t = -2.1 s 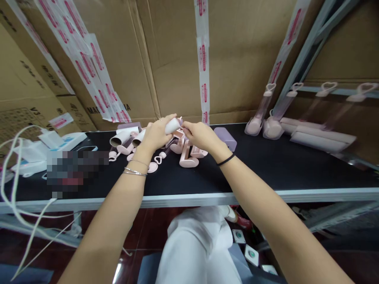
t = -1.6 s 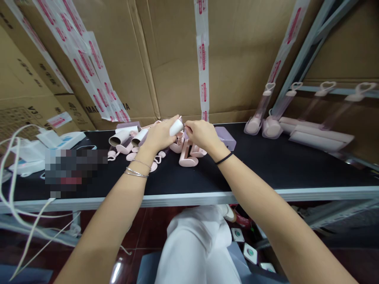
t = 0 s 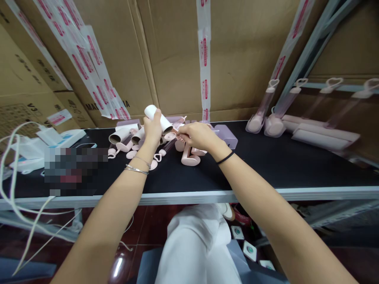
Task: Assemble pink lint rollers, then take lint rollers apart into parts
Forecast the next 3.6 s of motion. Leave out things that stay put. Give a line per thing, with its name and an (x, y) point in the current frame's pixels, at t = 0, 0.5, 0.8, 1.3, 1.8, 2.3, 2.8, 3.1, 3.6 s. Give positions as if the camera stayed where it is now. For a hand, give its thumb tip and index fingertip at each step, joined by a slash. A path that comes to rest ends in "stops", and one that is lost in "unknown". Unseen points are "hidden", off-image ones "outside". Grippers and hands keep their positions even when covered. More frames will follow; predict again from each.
white paper roll: (152, 115) (143, 110) (147, 110) (155, 122) hidden hidden hidden hidden hidden
small screwdriver: (176, 132) (189, 124) hidden hidden hidden hidden hidden hidden hidden
pink roller frame: hidden (173, 130) (173, 130) (188, 104) (171, 117) (175, 125) (181, 130) stops
round pink end cap: (170, 136) (175, 168) stops
right hand: (181, 133)/(181, 137) (191, 125)/(187, 126) (179, 131)/(182, 132) (193, 117)/(190, 119) (183, 118)/(185, 121) (182, 132)/(183, 135) (184, 135)/(184, 136) (188, 137)/(185, 137) (186, 135)/(182, 132)

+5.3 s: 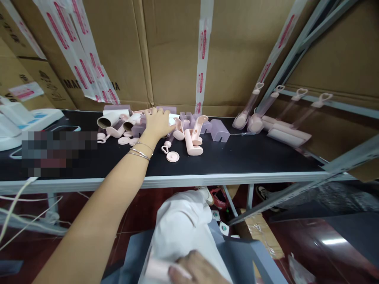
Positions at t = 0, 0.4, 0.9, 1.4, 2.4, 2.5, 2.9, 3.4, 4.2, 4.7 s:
small screwdriver: (242, 134) (242, 134) (239, 133) hidden hidden hidden (250, 144) stops
purple roller handle with heart loop: (269, 102) (269, 102) (269, 102) (269, 102) (269, 102) (269, 102) (269, 102) (269, 102) (257, 100) (229, 87)
translucent purple roller cover: hidden hidden hidden hidden hidden hidden hidden hidden (251, 126) (189, 92)
pink roller frame: (255, 124) (255, 124) (255, 124) (255, 124) (255, 124) (255, 124) (255, 124) (254, 123) (252, 122) (200, 90)
left hand: (174, 124)/(168, 114) (176, 121)/(169, 115) (180, 119)/(176, 115) (180, 107)/(184, 102) (179, 138)/(179, 122) (185, 142)/(185, 125) (216, 140)/(219, 139) (228, 134)/(222, 134) (217, 126)/(221, 128) (195, 98)/(192, 101)
right hand: (184, 265)/(179, 257) (192, 125)/(195, 117) (245, 127)/(237, 119) (237, 128)/(236, 123) (215, 126)/(210, 119) (219, 131)/(213, 124) unknown

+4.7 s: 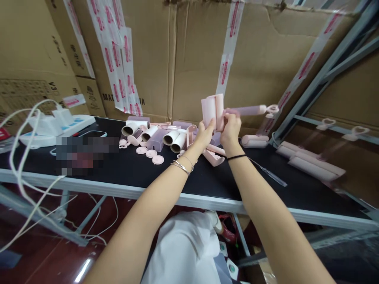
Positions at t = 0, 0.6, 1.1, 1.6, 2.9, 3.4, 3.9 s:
purple roller handle with heart loop: (249, 111) (240, 127) (254, 123) (235, 134) hidden hidden hidden
translucent purple roller cover: (208, 112) (214, 114) (183, 109) (182, 108) (186, 119) stops
pink roller frame: (220, 112) (223, 116) (192, 112) (191, 112) (225, 150) (230, 156) (230, 156)
white paper roll: hidden hidden (186, 108) (185, 108) (216, 121) (206, 124) (207, 126)
round pink end cap: hidden hidden hidden hidden (221, 133) (209, 141) (207, 143)
left hand: (214, 118)/(211, 120) (218, 122)/(206, 116) (183, 107)/(182, 114) (180, 107)/(181, 113) (214, 110)/(213, 117) (202, 104)/(202, 111) (205, 105)/(208, 117)
right hand: (228, 112)/(226, 111) (231, 115)/(224, 119) (237, 116)/(232, 120) (224, 139)/(233, 136) (219, 124)/(216, 122) (231, 136)/(232, 139) (244, 134)/(240, 129)

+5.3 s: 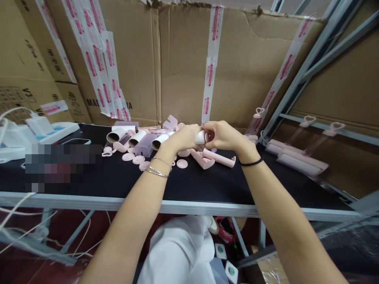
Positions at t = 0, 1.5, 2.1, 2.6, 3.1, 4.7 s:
small screwdriver: (262, 174) (262, 174) (203, 128) (200, 136) (191, 141) hidden
white paper roll: (199, 137) (189, 128) (191, 131) (190, 133) (177, 133) (187, 146)
round pink end cap: (207, 137) hidden hidden (195, 135) (190, 155) (190, 155)
pink lint roller with heart loop: (252, 133) (252, 133) (252, 133) (252, 133) (252, 133) (246, 138)
left hand: (201, 148)/(202, 140) (194, 133)/(187, 126) (195, 137)/(189, 128) (193, 139)/(190, 132) (176, 118)/(175, 123) (189, 127)/(186, 117)
right hand: (209, 145)/(210, 139) (247, 159)/(251, 156) (201, 127)/(196, 128) (200, 135)/(194, 131) (195, 140)/(189, 134) (234, 140)/(235, 143)

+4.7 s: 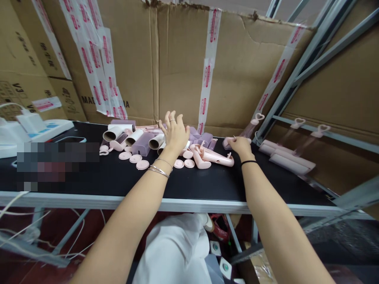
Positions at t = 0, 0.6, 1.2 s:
pink lint roller with heart loop: (241, 139) (233, 141) (226, 122)
left hand: (186, 127)/(183, 117) (186, 128)/(185, 120) (210, 138)/(207, 128)
right hand: (230, 140)/(230, 143) (229, 140)/(234, 140) (225, 122)/(227, 120)

